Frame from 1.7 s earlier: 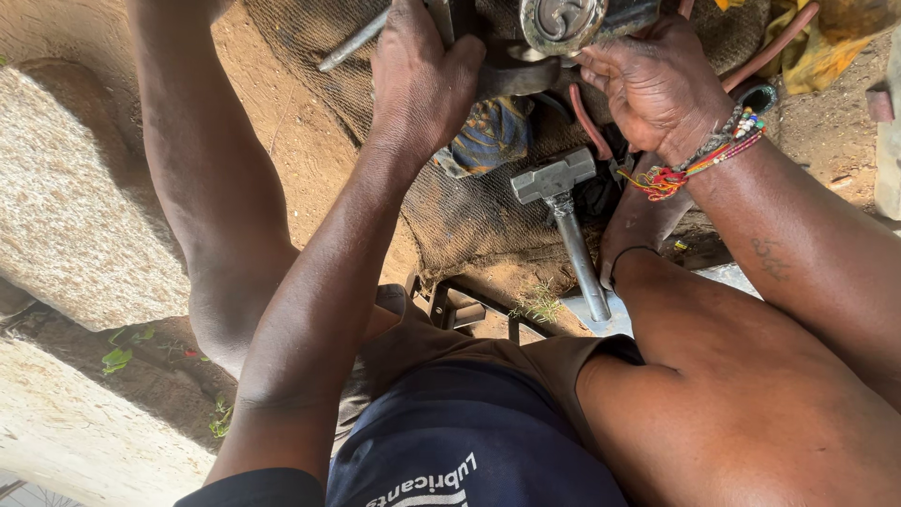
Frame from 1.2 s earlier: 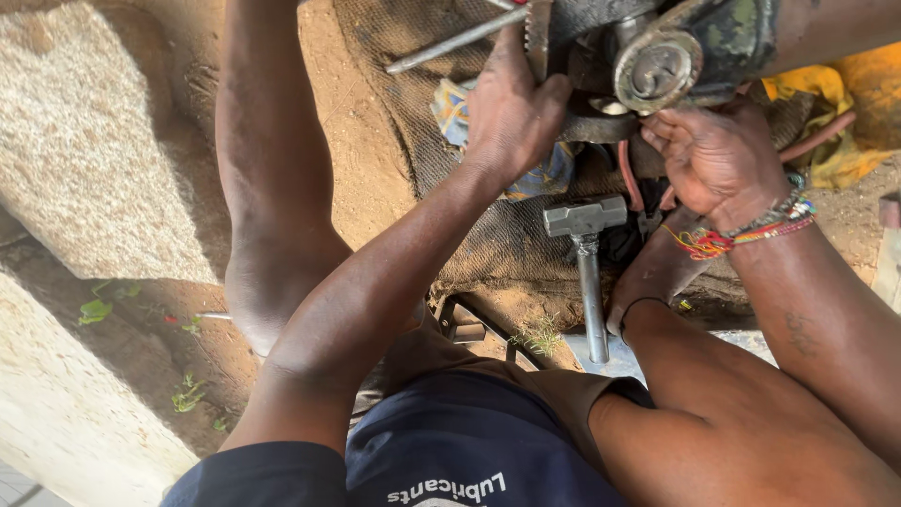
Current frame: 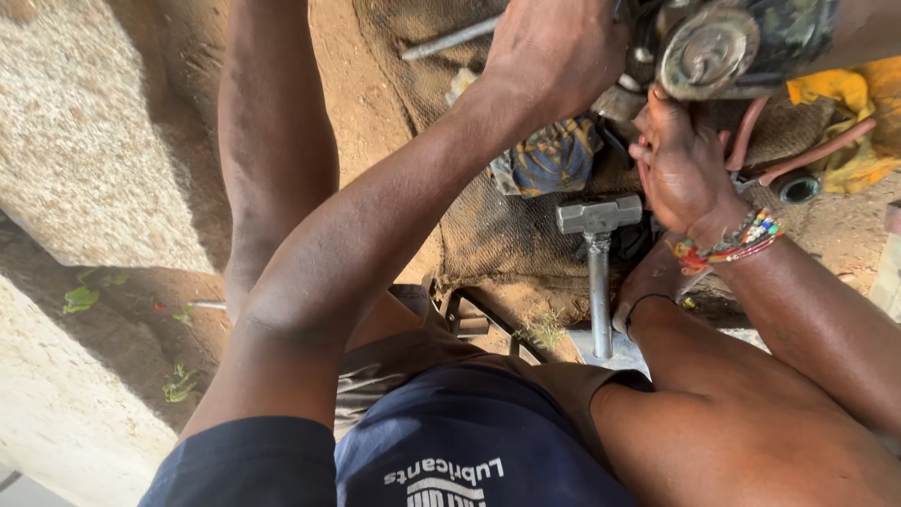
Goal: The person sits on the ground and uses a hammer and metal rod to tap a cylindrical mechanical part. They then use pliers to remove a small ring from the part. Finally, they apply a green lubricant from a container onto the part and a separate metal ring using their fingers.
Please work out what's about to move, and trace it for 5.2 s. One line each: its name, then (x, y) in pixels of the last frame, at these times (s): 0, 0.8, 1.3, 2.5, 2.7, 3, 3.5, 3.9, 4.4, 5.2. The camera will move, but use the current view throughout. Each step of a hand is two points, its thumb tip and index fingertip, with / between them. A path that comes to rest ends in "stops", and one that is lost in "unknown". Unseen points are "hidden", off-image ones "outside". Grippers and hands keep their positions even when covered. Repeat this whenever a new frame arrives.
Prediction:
steel bearing cap: hidden hidden hidden hidden hidden hidden hidden hidden (806, 180) (568, 250)
drive shaft flange yoke with bolts: (641, 49) (618, 55) (618, 61) (624, 66) (630, 66) (633, 69) (637, 72) (638, 55) (620, 67) (579, 59)
left hand: (615, 26)/(604, 10) (587, 35)/(580, 26) (574, 41)/(570, 52) (576, 80)/(569, 35) (576, 78)/(569, 41) (585, 73)/(575, 30) (587, 69)/(576, 30) (588, 63)/(586, 10) (577, 71)/(575, 21) (551, 172)/(595, 203)
right hand: (655, 99)/(644, 99) (644, 138)/(640, 96) (638, 150)/(646, 83) (680, 99)/(682, 75) (681, 89)/(693, 57) (688, 84)/(695, 58) (708, 118)/(714, 97) (643, 111)/(677, 79) (808, 203)/(818, 158) (608, 275)/(615, 203)

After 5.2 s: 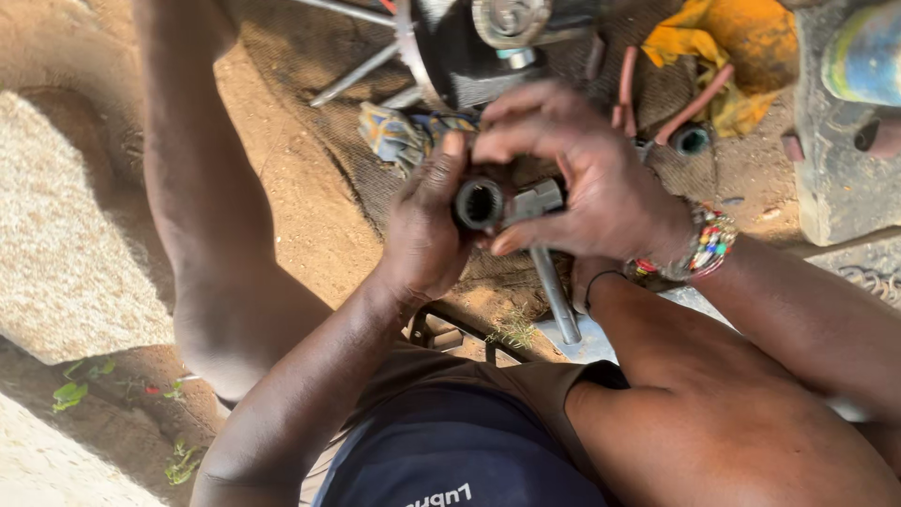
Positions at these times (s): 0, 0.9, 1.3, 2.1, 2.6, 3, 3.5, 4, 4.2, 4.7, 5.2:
steel bearing cap: (479, 204) (465, 224) (526, 324) (495, 352) (476, 370) (543, 278) (566, 247) (565, 233) (561, 229) (562, 225) (565, 217)
blue and yellow rag: (405, 138) (548, 232) (556, 331) (570, 344) (582, 255) (569, 194) stops
tub of green grease: (863, 59) (863, 59) (863, 59) (863, 59) (863, 59) (863, 59) outside outside outside outside (865, 44)
left hand: (438, 136)/(492, 155) (406, 149)/(482, 205) (475, 292)/(529, 255) (545, 378)/(579, 352) (470, 305)/(520, 374) (522, 214)/(564, 244) (567, 181)/(588, 213) (565, 167)/(582, 198) (559, 170)/(578, 201) (564, 164)/(579, 201) (564, 153)/(579, 188)
right hand: (514, 215)/(502, 148) (545, 261)/(546, 237) (574, 350)/(574, 356) (534, 478)/(546, 488) (562, 361)/(560, 348) (835, 179)/(857, 156) outside (893, 128)/outside (884, 96)/outside (882, 68)/outside outside

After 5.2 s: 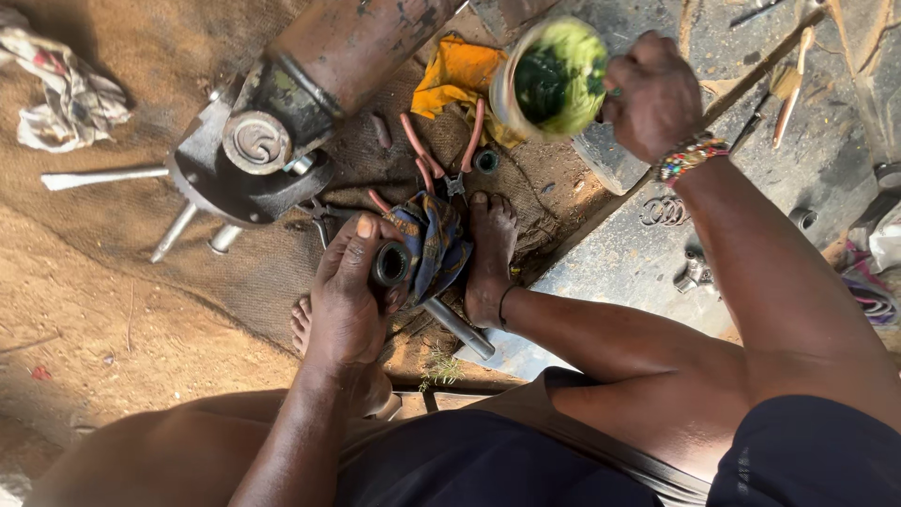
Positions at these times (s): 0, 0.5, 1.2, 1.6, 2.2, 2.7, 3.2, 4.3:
steel bearing cap: (390, 263) (394, 267) (390, 296) (405, 333) (424, 376) (435, 372) (415, 399) (441, 381)
tub of green grease: (550, 79) (533, 119) stops
left hand: (363, 223)/(391, 241) (366, 227)/(397, 244) (359, 255)/(394, 278) (368, 290)/(412, 309) (410, 335)/(433, 353) (421, 342)/(444, 327) (430, 418)/(421, 379) (437, 396)/(459, 334)
right hand: (609, 97)/(612, 87) (614, 113)/(609, 83) (592, 150)/(579, 116) (538, 412)/(491, 354) (480, 413)/(423, 414) (481, 394)/(435, 378) (525, 469)/(450, 433) (483, 424)/(453, 372)

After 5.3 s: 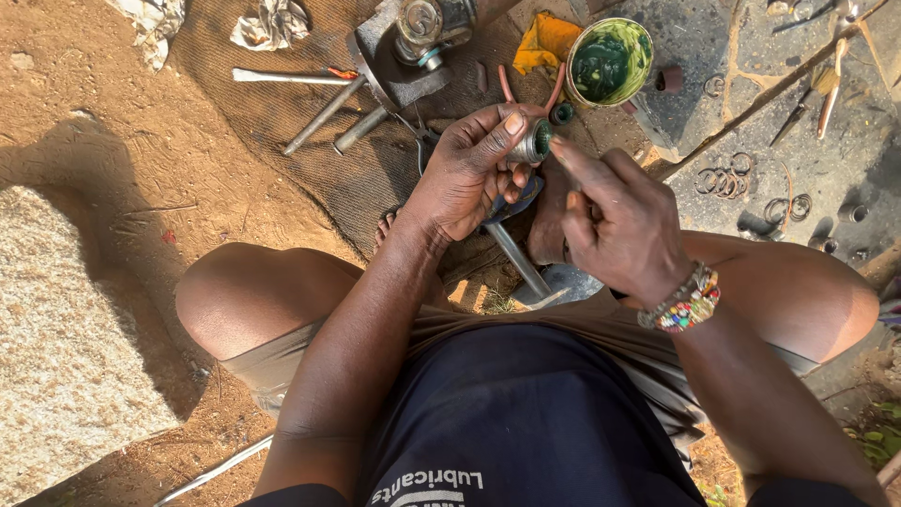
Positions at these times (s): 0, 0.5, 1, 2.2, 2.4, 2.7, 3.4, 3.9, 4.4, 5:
steel bearing cap: (531, 141) (533, 150) (532, 138) (530, 154) (533, 155) (532, 142) (513, 159) (526, 147) (514, 130) (515, 120)
left hand: (513, 117)/(541, 115) (527, 152)/(541, 121) (527, 140)/(535, 110) (518, 124)/(533, 145) (522, 139)/(537, 122) (519, 140)/(535, 107) (503, 113)/(509, 164) (522, 147)/(527, 121) (504, 128)/(507, 108) (511, 118)/(509, 105)
right hand: (580, 194)/(561, 138) (555, 216)/(540, 147) (598, 199)/(599, 131) (563, 202)/(537, 151) (535, 219)/(526, 152) (561, 191)/(525, 144) (572, 193)/(526, 158) (531, 210)/(515, 154) (616, 155)/(617, 124) (561, 121)/(578, 85)

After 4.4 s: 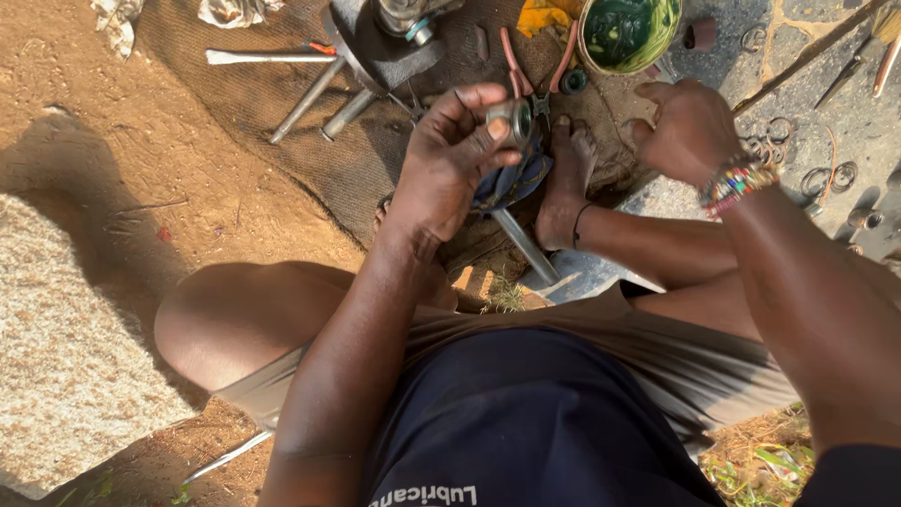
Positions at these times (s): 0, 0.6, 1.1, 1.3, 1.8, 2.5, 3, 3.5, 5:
steel bearing cap: (510, 123) (512, 109) (513, 105) (499, 91) (499, 136) (515, 128) (507, 106) (505, 140) (447, 73)
blue and yellow rag: (511, 176) (511, 176) (511, 176) (511, 176) (511, 176) (511, 176) (511, 176) (511, 176) (471, 154)
left hand: (498, 122)/(501, 96) (507, 107)/(505, 89) (496, 95)/(505, 83) (470, 69)/(498, 79) (474, 88)/(505, 119) (497, 137)/(510, 95) (472, 107)/(494, 67) (481, 102)/(507, 126) (412, 81)/(429, 52)
right hand: (633, 131)/(635, 93) (571, 84)/(591, 38) (577, 81)/(596, 25) (585, 100)/(574, 43) (551, 166)/(512, 140) (525, 205)/(521, 127) (587, 191)/(561, 119) (563, 180)/(527, 139) (478, 182)/(464, 177)

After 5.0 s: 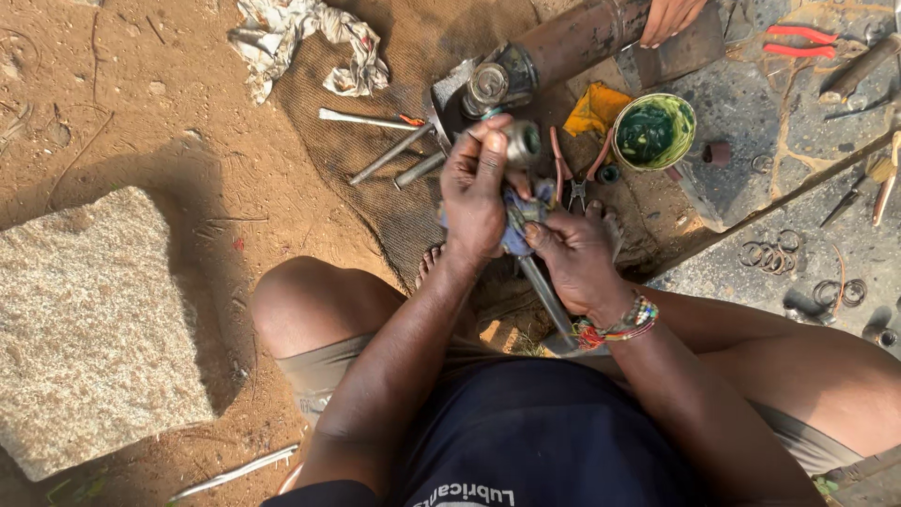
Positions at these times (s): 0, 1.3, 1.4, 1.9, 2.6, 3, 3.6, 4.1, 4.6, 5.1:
steel bearing cap: (521, 142) (441, 91) (425, 98) (418, 100) (456, 96) (466, 101) (465, 101) (471, 100) (524, 137) (543, 173)
blue and yellow rag: (515, 218) (494, 180) (482, 189) (468, 212) (501, 202) (504, 210) (504, 213) (505, 215) (527, 242) (523, 265)
left hand: (496, 142)/(510, 127) (397, 100)/(452, 100) (386, 102)/(441, 98) (375, 105)/(422, 100) (413, 100)/(466, 103) (422, 100)/(473, 108) (420, 93)/(470, 99) (427, 94)/(476, 101) (485, 112)/(530, 111) (523, 128)/(549, 169)
right hand: (527, 229)/(515, 224) (613, 178)/(565, 193) (688, 154)/(607, 161) (489, 254)/(472, 221) (594, 202)/(584, 217) (595, 202)/(589, 216) (601, 204)/(599, 221) (598, 201)/(604, 220) (588, 195)/(573, 185) (611, 202)/(585, 169)

